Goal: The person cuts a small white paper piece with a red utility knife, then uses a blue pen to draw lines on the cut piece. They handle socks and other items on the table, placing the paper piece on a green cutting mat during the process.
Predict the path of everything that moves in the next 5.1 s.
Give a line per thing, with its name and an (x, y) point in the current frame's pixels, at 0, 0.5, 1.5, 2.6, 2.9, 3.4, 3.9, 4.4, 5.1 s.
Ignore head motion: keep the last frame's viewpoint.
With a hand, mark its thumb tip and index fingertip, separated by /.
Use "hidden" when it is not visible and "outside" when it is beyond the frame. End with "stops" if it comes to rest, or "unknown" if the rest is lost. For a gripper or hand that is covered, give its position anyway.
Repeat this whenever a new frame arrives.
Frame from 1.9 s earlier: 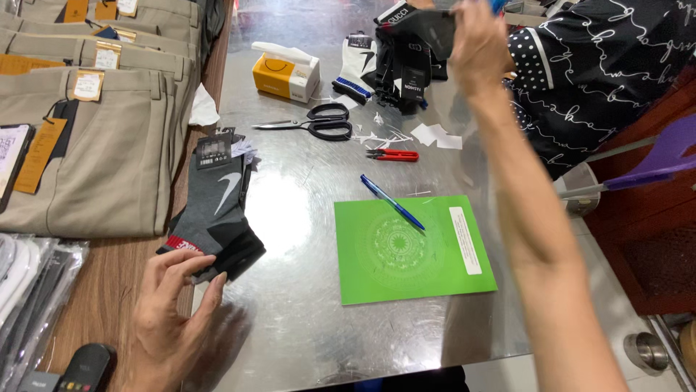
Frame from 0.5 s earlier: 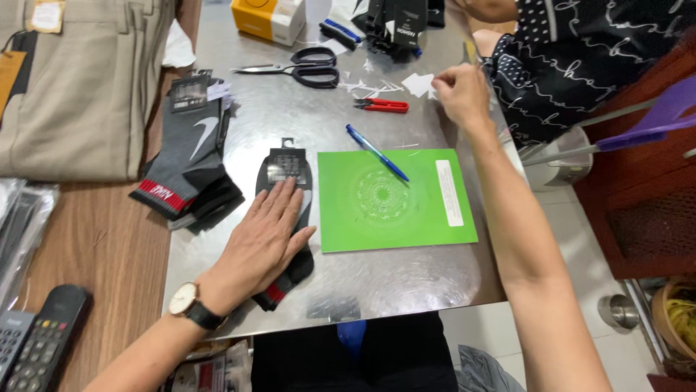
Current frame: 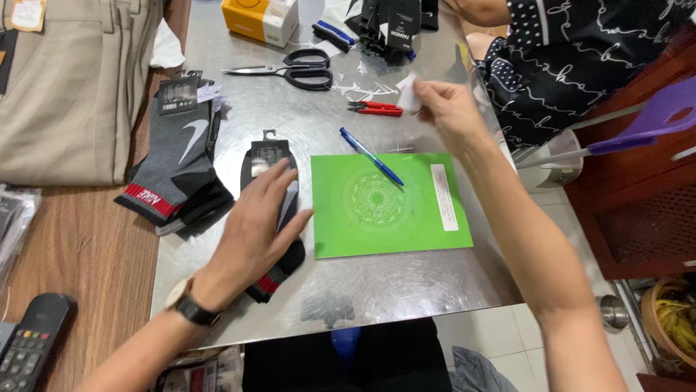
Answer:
small white paper piece: (408, 93) (298, 195) (287, 177) (297, 176) (314, 171) (319, 169) (336, 162) (348, 162) (337, 160)
left hand: (310, 211)/(294, 170) (321, 180)/(318, 181) (309, 181)/(305, 157) (308, 177)/(310, 173) (315, 179)/(312, 165) (317, 180)/(322, 173) (321, 180)/(324, 172) (321, 180)/(324, 167) (321, 174)/(323, 163)
right hand: (415, 84)/(407, 96) (344, 162)/(333, 169) (328, 187)/(320, 169) (330, 189)/(325, 165) (330, 183)/(330, 167) (334, 182)/(332, 176) (339, 178)/(335, 172) stops

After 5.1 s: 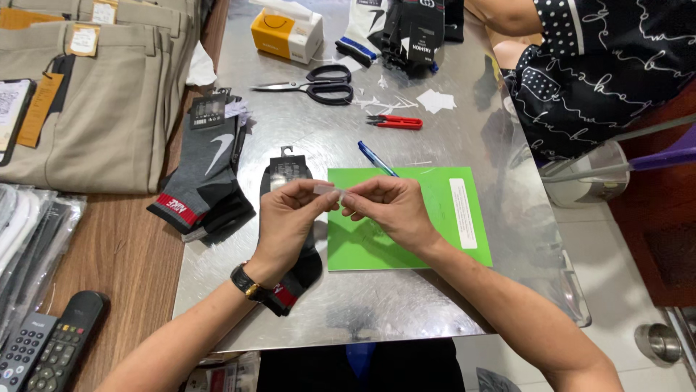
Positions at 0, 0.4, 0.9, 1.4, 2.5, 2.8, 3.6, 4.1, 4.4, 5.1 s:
small white paper piece: (331, 193) (337, 187) (330, 195) (341, 200) (341, 172) (333, 166) (331, 150) (337, 154) stops
red thread snips: (396, 122) (396, 122) (396, 122) (396, 122) (393, 117) (377, 148) (363, 185) stops
left hand: (332, 198)/(335, 187) (320, 192)/(323, 182) (332, 202)/(335, 204) (335, 203)/(342, 207) (342, 172)/(334, 160) (335, 167)/(323, 152) (332, 162)/(332, 143) (337, 166)/(339, 154) stops
right hand: (353, 200)/(348, 195) (357, 199)/(351, 194) outside/(385, 373) (399, 191)/(410, 170) (391, 124)/(399, 116) (378, 150)/(371, 140) (366, 182)/(348, 189) stops

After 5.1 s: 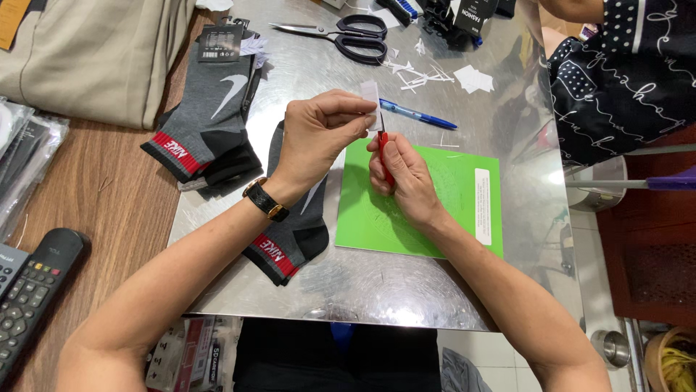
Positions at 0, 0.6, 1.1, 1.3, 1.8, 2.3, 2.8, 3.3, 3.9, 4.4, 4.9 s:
small white paper piece: (371, 105) (372, 105) (377, 112) (379, 116) (379, 116) (371, 103) (370, 102) (369, 102) (371, 105) (375, 113) (375, 113)
left hand: (371, 121)/(375, 105) (371, 121)/(377, 106) (374, 128)/(379, 114) (374, 130)/(381, 117) (376, 132)/(380, 119) (370, 119)/(373, 106) (369, 118)/(372, 104) (370, 118)/(372, 104) (371, 119)/(375, 107) (375, 129)/(379, 116) (369, 117)/(371, 106)

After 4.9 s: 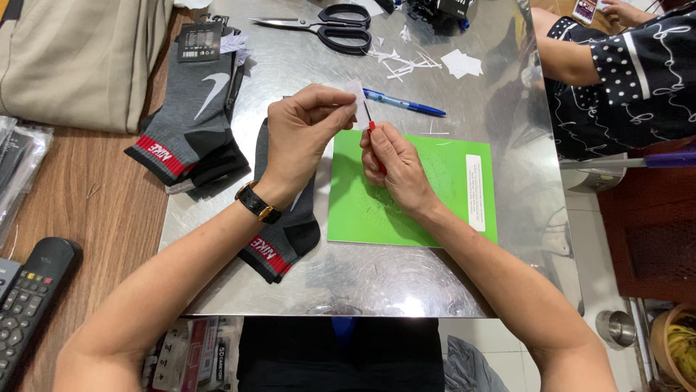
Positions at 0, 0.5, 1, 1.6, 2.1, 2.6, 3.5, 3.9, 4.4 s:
small white paper piece: (358, 105) (362, 113) (364, 118) (366, 120) (357, 119) stops
red thread snips: (373, 135) (374, 134) (375, 132) (376, 132) (424, 104) (379, 133) (371, 136) stops
left hand: (351, 109)/(354, 98) (356, 117)/(359, 109) (358, 120)/(362, 111) (360, 124)/(364, 116) (357, 117)/(355, 108) (349, 109)/(353, 105) (353, 116)/(350, 93) stops
right hand: (381, 132)/(364, 149) (382, 130)/(366, 148) (383, 129)/(370, 149) (383, 126)/(371, 146) (432, 94)/(409, 89) (385, 124)/(366, 121) (378, 132)/(359, 142) stops

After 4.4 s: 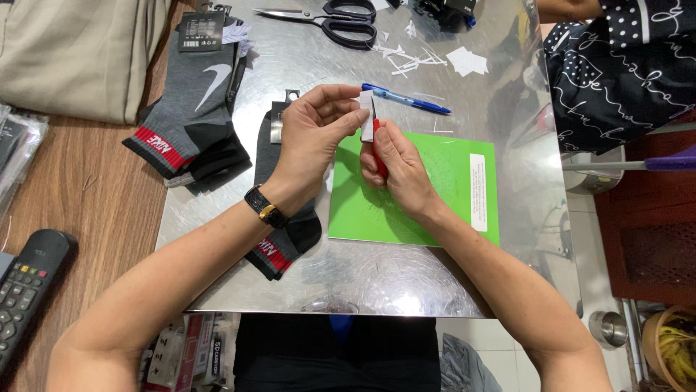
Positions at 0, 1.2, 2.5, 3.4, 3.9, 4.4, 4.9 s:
small white paper piece: (367, 115) (367, 116) (362, 125) (358, 127) (384, 137) (387, 138) (367, 109)
red thread snips: (377, 134) (378, 134) (380, 134) (385, 129) (405, 121) (427, 112) (384, 130)
left hand: (363, 115)/(359, 93) (363, 114)/(360, 92) (357, 121)/(360, 111) (356, 122)/(359, 115) (377, 148)/(385, 135) (383, 148)/(387, 121) (361, 112)/(368, 111)
right hand: (384, 131)/(362, 141) (386, 131)/(365, 145) (387, 131)/(371, 150) (394, 123)/(375, 142) (394, 122)/(390, 139) (393, 122)/(399, 110) (394, 128)/(370, 143)

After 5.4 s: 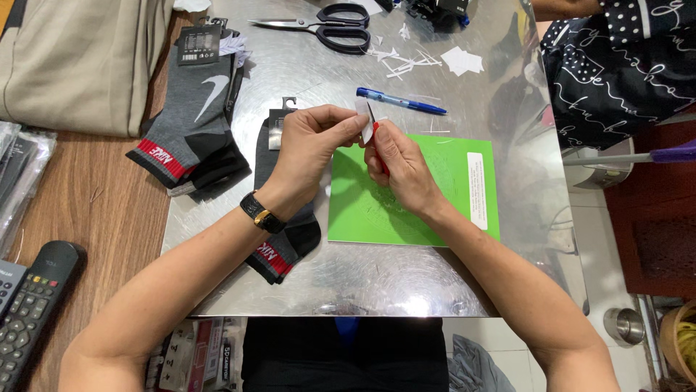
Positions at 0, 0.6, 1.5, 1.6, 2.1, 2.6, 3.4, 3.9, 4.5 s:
small white paper piece: (364, 120) (367, 123) (365, 121) (359, 121) (357, 119) (359, 121) (365, 129) (350, 110) (344, 98)
red thread snips: (377, 135) (378, 132) (383, 124) (389, 124) (383, 136) (380, 132) (407, 113) (402, 114) (383, 136)
left hand: (360, 120)/(366, 121) (362, 121)/(365, 125) (361, 123)/(363, 127) (358, 123)/(358, 123) (352, 123)/(359, 121) (353, 126)/(362, 124) (363, 136)/(361, 126) (353, 118)/(358, 123) (345, 103)/(349, 111)
right hand: (384, 131)/(371, 153) (385, 130)/(373, 152) (392, 120)/(375, 141) (395, 116)/(373, 135) (387, 124)/(367, 145) (387, 125)/(371, 148) (380, 127)/(381, 131) (398, 113)/(389, 132) (395, 117)/(370, 136)

